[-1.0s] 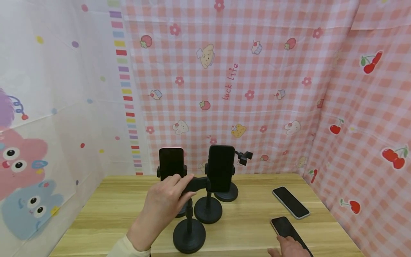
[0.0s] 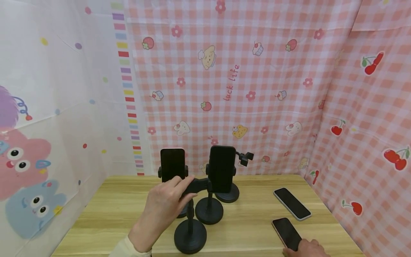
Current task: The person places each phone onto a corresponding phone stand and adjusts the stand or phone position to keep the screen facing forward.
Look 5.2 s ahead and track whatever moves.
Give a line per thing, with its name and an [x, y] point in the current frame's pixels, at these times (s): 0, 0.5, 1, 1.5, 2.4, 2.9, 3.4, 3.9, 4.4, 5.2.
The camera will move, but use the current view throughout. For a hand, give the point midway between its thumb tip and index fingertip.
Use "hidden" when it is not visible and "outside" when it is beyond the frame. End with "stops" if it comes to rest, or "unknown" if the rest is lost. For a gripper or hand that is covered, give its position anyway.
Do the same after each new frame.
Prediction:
pink-edged smartphone: [290, 236] [290, 237] [289, 237] [288, 237] [286, 240] [281, 240] [276, 240] [269, 225] [261, 219] [246, 211]
left hand: [196, 185] [196, 185] [196, 184] [196, 185] [192, 185] [188, 187] stops

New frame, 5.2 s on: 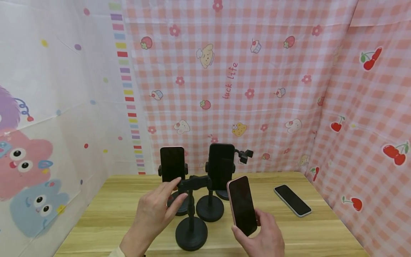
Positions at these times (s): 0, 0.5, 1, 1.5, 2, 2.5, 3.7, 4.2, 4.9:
pink-edged smartphone: [242, 206] [228, 200] [214, 197] [200, 193] [196, 189] [198, 185] [201, 181] [201, 180] [196, 180]
black round-base phone stand: [191, 214] [191, 214] [191, 215] [190, 219] [189, 224] [189, 222] [190, 218] stops
right hand: [240, 213] [227, 207] [213, 205] [202, 201] [197, 197] [198, 193] [200, 188] stops

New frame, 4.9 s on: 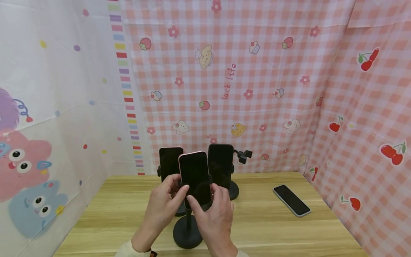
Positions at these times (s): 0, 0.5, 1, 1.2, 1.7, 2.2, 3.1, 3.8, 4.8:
right hand: [199, 187] [202, 172] [201, 174] [200, 175] [200, 176] [200, 175] [196, 175] stops

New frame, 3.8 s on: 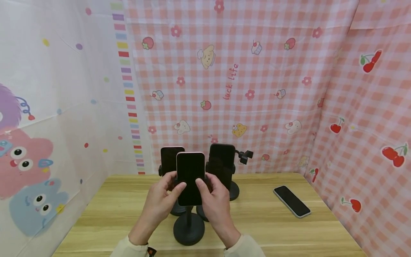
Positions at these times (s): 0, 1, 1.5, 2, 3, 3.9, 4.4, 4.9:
left hand: [185, 177] [184, 177] [185, 176] [184, 176] [182, 182] [181, 202] [181, 215] [180, 224]
right hand: [197, 175] [197, 174] [198, 174] [197, 174] [198, 176] [207, 196] [217, 205] [229, 201]

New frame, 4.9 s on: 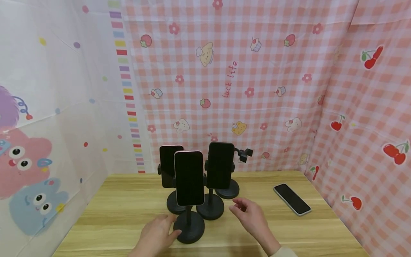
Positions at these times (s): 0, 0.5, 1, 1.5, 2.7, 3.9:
left hand: [179, 223] [176, 237] [176, 241] [176, 242] [170, 244] [173, 244]
right hand: [228, 200] [237, 193] [241, 184] [235, 176] [228, 165] [234, 166]

